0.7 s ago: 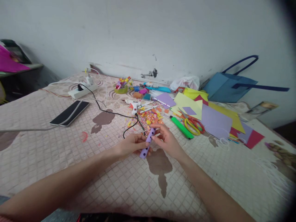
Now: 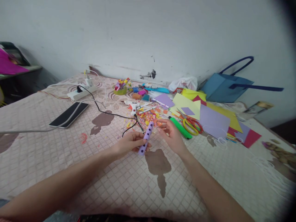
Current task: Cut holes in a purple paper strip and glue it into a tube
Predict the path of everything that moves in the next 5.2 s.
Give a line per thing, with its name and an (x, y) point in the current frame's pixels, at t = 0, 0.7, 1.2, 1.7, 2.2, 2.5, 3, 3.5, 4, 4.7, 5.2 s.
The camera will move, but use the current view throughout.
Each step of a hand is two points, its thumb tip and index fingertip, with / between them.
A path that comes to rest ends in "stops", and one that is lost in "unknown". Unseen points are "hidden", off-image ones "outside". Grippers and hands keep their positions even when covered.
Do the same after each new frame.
purple paper strip with black dots: (146, 138) (142, 134) (140, 133) (134, 123) (134, 121) (134, 121) (134, 121) (134, 122) stops
red and yellow scissors: (188, 123) (187, 120) (186, 116) (153, 143) (152, 144) (152, 143) (152, 144) (153, 143) (152, 145) stops
left hand: (150, 141)/(147, 142) (145, 137)/(145, 135) (143, 135)/(143, 134) (137, 126)/(136, 124) (136, 126)/(136, 122) (136, 127)/(135, 122) (137, 128)/(135, 122) (137, 127)/(136, 124) (137, 128)/(135, 123) (138, 129)/(136, 124) (138, 129)/(137, 125)
right hand: (159, 128)/(157, 122) (188, 124)/(194, 125) (178, 122)/(180, 124) (158, 145)/(152, 156) (158, 145)/(152, 157) (159, 144)/(152, 158) (158, 145)/(151, 160) (159, 144)/(151, 158) (159, 144)/(152, 163) (156, 148)/(151, 161) (150, 153)/(155, 160)

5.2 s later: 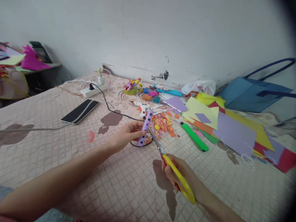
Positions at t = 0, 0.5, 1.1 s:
right hand: (162, 165)/(165, 172) (162, 165)/(167, 164) (164, 163)/(168, 166)

